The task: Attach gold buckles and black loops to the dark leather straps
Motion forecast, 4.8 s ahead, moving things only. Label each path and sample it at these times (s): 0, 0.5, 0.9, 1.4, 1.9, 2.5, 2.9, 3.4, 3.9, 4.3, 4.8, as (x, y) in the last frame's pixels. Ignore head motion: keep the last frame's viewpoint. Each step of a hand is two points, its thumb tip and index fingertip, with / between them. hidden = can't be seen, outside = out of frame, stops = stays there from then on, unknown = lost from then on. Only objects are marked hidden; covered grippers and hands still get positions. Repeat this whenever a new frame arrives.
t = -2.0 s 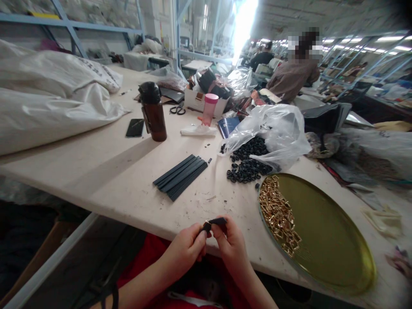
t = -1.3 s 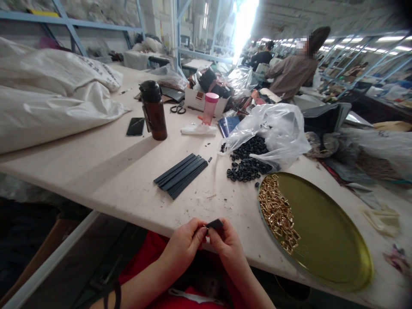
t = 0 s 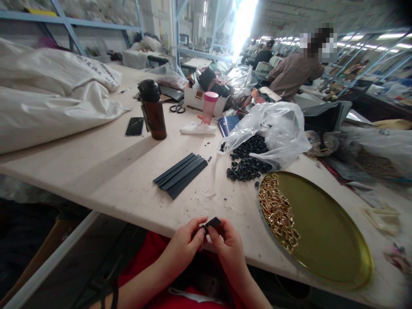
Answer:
dark leather strap: (210, 224) (209, 226) (212, 211) (211, 210) (212, 212) (214, 209) (210, 211) (211, 217) (213, 220) (212, 222) (201, 229)
black loop: hidden hidden hidden hidden (250, 180) (220, 204) (214, 207) (216, 215) (216, 218) (218, 218) (208, 235)
left hand: (205, 230)/(210, 221) (210, 228)/(212, 229) (215, 216)/(211, 224) (215, 214)/(211, 221) (215, 215)/(212, 222) (216, 212)/(215, 221) (211, 214)/(211, 224) (212, 219)/(214, 229) (215, 224)/(215, 232) (211, 227)/(216, 225) (209, 228)/(204, 224)
right hand: (210, 227)/(209, 229) (214, 229)/(209, 239) (258, 212)/(254, 213) (265, 188)/(261, 187) (250, 184)/(246, 180) (222, 206)/(219, 201) (217, 210)/(213, 205) (218, 218)/(211, 210) (219, 217)/(216, 216) (218, 219)/(215, 227) (211, 230)/(209, 226)

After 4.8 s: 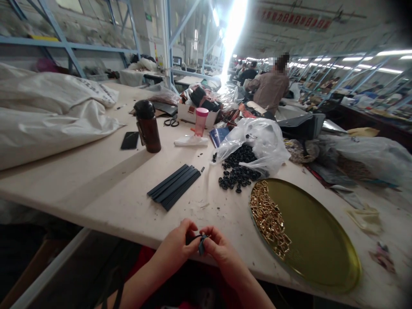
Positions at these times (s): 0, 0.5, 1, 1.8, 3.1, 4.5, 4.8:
dark leather strap: (194, 239) (195, 240) (200, 249) (201, 255) (201, 254) (204, 216) (200, 214)
gold buckle: (203, 234) (212, 235) (217, 242) (217, 250) (214, 250) (218, 215) (209, 212)
black loop: (202, 245) (204, 244) (204, 248) (204, 254) (203, 253) (212, 215) (206, 213)
left hand: (202, 238)/(198, 234) (200, 244)/(197, 248) (203, 258)/(209, 242) (204, 252)/(197, 263) (204, 256)/(201, 266) (206, 221)/(202, 226) (198, 213)/(197, 215)
right hand: (204, 239)/(203, 236) (209, 238)/(213, 244) (208, 242)/(207, 240) (208, 249)/(208, 253) (207, 249)/(203, 250) (222, 223)/(219, 215) (219, 228)/(217, 221)

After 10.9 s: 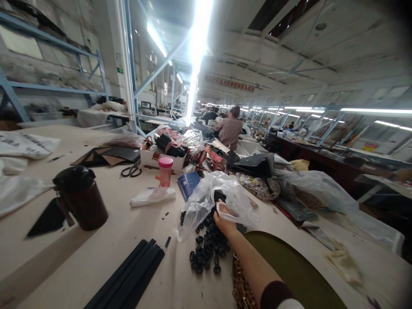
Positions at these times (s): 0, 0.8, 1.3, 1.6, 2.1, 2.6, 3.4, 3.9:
heap of black loops: (210, 240) (203, 250) (205, 265) stops
right hand: (217, 212)/(216, 204) (199, 222)/(201, 213) outside outside outside outside outside outside

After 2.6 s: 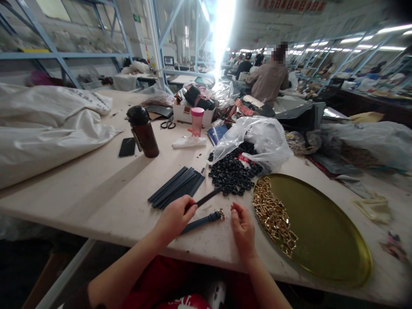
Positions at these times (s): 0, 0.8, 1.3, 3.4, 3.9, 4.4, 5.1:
dark leather strap: (202, 201) (205, 263) (206, 267) hidden hidden (210, 218) (206, 225)
gold buckle: hidden hidden hidden hidden hidden (220, 213) (217, 231)
left hand: (196, 206)/(194, 208) (213, 248)/(209, 250) (218, 246)/(222, 248) unknown
right hand: (235, 212)/(233, 205) (231, 217)/(229, 216) (227, 218)/(226, 225) (259, 201)/(254, 201) unknown

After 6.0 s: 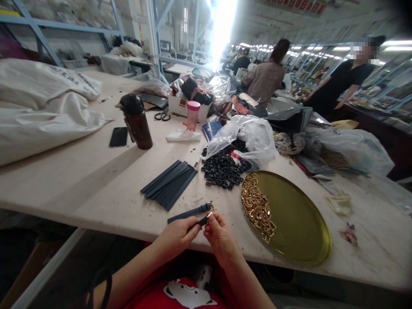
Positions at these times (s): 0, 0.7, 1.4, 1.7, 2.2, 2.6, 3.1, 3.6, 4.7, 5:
dark leather strap: (201, 222) (202, 226) (205, 226) (205, 225) (200, 217) (198, 213) (198, 210) (200, 210) (193, 218) (193, 222)
gold buckle: (209, 215) (204, 225) (204, 226) (201, 225) (197, 220) (203, 213) (211, 205) (212, 206) (201, 215) (198, 218)
black loop: hidden hidden hidden hidden hidden hidden hidden (217, 183) (203, 217) (203, 224)
left hand: (201, 227)/(206, 231) (203, 230)/(201, 238) (204, 231)/(204, 239) (206, 227)/(200, 238) (205, 224)/(201, 215) (199, 221)/(203, 209) (197, 214)/(196, 216) (200, 214)/(199, 217) (198, 219)/(201, 213) (199, 220)/(196, 218)
right hand: (210, 215)/(210, 215) (208, 221)/(207, 223) (210, 219)/(206, 229) (207, 225)/(206, 228) (202, 216)/(200, 218) (198, 214)/(198, 215) (219, 183)/(218, 184) (219, 182)/(218, 183) (209, 211)/(203, 215) (204, 218)/(200, 219)

